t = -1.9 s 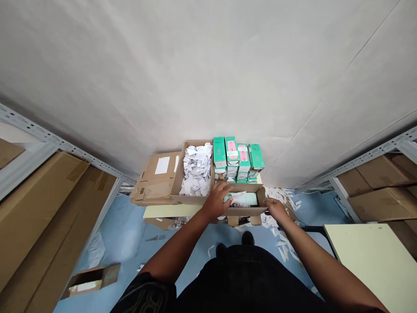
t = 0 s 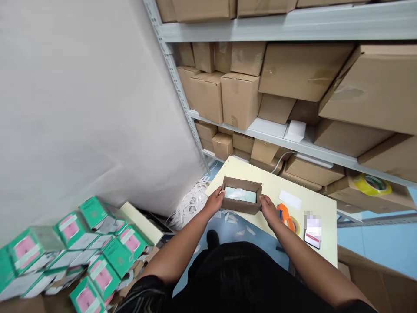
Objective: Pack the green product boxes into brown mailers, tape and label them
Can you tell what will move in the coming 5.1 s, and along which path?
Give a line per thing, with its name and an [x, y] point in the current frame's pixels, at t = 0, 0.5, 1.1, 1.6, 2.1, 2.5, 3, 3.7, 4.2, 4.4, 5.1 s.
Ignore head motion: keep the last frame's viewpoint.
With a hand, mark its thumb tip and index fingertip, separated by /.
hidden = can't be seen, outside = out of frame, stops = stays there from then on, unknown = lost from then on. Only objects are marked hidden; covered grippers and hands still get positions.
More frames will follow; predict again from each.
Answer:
brown cardboard mailer box: [242, 196] [243, 183] [244, 180] [247, 182] [244, 182] [244, 181] [246, 182] [246, 183] [239, 183] stops
orange and blue tape dispenser: [287, 218] [287, 218] [287, 218] [287, 218] [287, 218] [285, 220] [284, 221] [289, 215] [253, 190] [253, 188] [250, 188]
left hand: [224, 190]/[224, 186] [231, 182]/[232, 174] [232, 179]/[235, 175] [237, 176]/[242, 172] [233, 183]/[237, 180] [234, 183]/[239, 180] [234, 182]/[238, 181] [238, 185]/[243, 186] [236, 179]/[239, 182] [234, 174]/[237, 175] [236, 173]/[237, 178]
right hand: [261, 198]/[257, 196] [262, 193]/[262, 191] [253, 192]/[254, 192] [253, 191]/[258, 191] [257, 191]/[258, 190] [269, 200]/[270, 201] [276, 218]/[282, 220] [293, 207]/[290, 214] [246, 175]/[252, 184] [246, 173]/[251, 182] [245, 170]/[244, 177]

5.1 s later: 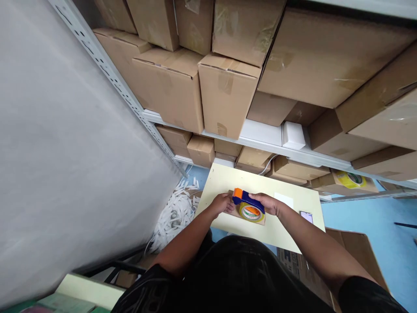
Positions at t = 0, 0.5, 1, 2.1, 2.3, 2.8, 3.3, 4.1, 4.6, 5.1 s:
brown cardboard mailer box: [244, 213] [244, 211] [244, 211] [244, 207] [244, 207] [244, 207] [244, 207] [246, 203] [245, 205] [243, 210]
orange and blue tape dispenser: [249, 205] [247, 203] [246, 203] [247, 200] [246, 201] [246, 204] [244, 207] [271, 199] [266, 196] [247, 199]
left hand: [234, 195]/[235, 199] [232, 190]/[233, 196] [233, 195]/[232, 198] [218, 192]/[219, 194] [219, 194]/[220, 196] [224, 197]/[224, 200] [221, 194]/[220, 198] [236, 201]/[237, 185] [233, 201]/[234, 200] [232, 197]/[233, 200]
right hand: [247, 194]/[246, 202] [244, 194]/[247, 201] [243, 195]/[246, 203] [244, 200]/[255, 204] [243, 202]/[254, 205] [242, 206]/[253, 209] [243, 209]/[252, 212] [274, 202]/[276, 209] [271, 196]/[273, 205] [249, 197]/[251, 204]

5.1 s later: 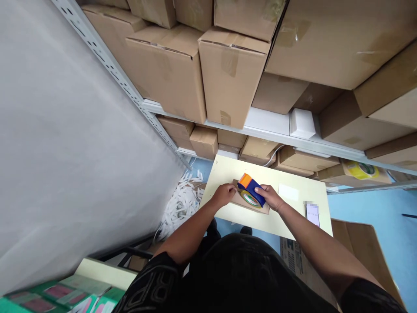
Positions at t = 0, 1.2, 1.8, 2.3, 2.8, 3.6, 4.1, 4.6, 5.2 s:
orange and blue tape dispenser: [251, 190] [251, 193] [254, 193] [251, 194] [250, 195] [299, 212] [283, 210] [280, 208] [277, 205]
left hand: [236, 188]/[238, 191] [230, 180]/[227, 182] [231, 183]/[230, 184] [230, 191]/[229, 182] [239, 206]/[240, 181] [237, 205]/[240, 181] [237, 204]/[239, 181] [236, 204]/[239, 181] [237, 197]/[234, 178]
right hand: [254, 188]/[256, 195] [251, 195]/[258, 199] [250, 192]/[258, 197] [249, 192]/[256, 197] [249, 194]/[256, 198] [297, 209]/[306, 216] [279, 203]/[285, 209] unknown

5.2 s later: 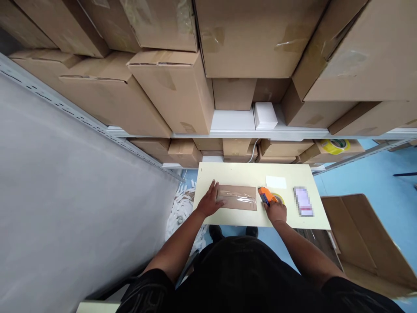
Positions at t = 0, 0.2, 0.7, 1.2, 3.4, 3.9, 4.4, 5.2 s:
brown cardboard mailer box: [237, 197] [237, 195] [235, 196] [234, 196] [241, 199] [243, 191] stops
orange and blue tape dispenser: [270, 198] [269, 199] [271, 199] [271, 199] [271, 199] [271, 199] [270, 197] [283, 215]
left hand: [224, 201]/[218, 183] [220, 195]/[216, 185] [218, 196]/[219, 191] [211, 199]/[215, 199] unknown
right hand: [265, 202]/[269, 205] [268, 203]/[269, 199] [251, 202]/[251, 200] [260, 213]/[260, 209] [261, 205]/[260, 203] [261, 211]/[259, 196] [266, 205]/[267, 200] [295, 218]/[294, 226]

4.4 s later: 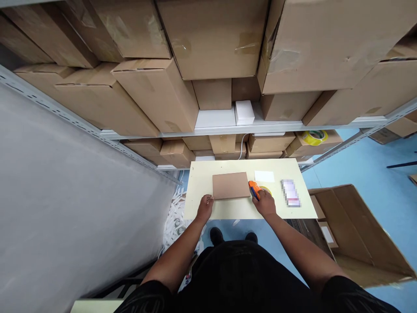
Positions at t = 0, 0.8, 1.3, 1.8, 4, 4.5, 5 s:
brown cardboard mailer box: [231, 185] [231, 185] [231, 185] [231, 185] [237, 186] [237, 181] [237, 180]
orange and blue tape dispenser: [259, 191] [269, 206] [271, 209] [266, 209] [255, 201] [257, 192] [249, 221]
left hand: [214, 197]/[213, 198] [268, 190]/[265, 193] [266, 193]/[265, 195] [261, 186]/[263, 183] [233, 208]/[236, 187] [243, 200]/[238, 181] [245, 198]/[237, 181]
right hand: [253, 197]/[255, 193] [276, 205]/[277, 213] [279, 206]/[283, 217] [276, 205]/[273, 214] [261, 192]/[255, 196] [262, 184]/[256, 189] [256, 213]/[248, 216]

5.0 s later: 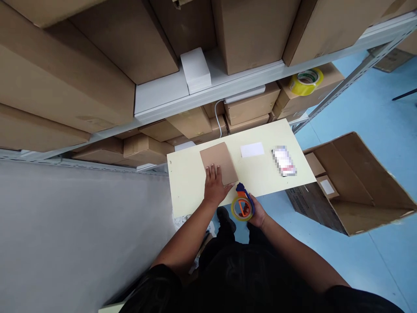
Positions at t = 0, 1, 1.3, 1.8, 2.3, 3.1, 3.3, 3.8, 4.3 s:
brown cardboard mailer box: [219, 165] [209, 173] [214, 175] [210, 177] [215, 172] [211, 174] stops
orange and blue tape dispenser: [243, 203] [247, 193] [239, 195] [238, 169] [245, 194] [242, 171] [244, 176] [242, 204] [240, 204]
left hand: [232, 184]/[219, 166] [222, 185]/[215, 166] [228, 184]/[217, 168] [221, 199]/[215, 175] [229, 191]/[216, 170] [220, 188]/[212, 166] [222, 188]/[212, 166] [223, 186]/[212, 166] [218, 183]/[209, 167]
right hand: [248, 195]/[239, 201] [249, 181]/[243, 188] [245, 186]/[235, 189] [237, 159]/[235, 166] [248, 184]/[240, 191] [242, 160]/[239, 167] [246, 166]/[241, 173] [244, 191]/[240, 197] [243, 197]/[246, 204]

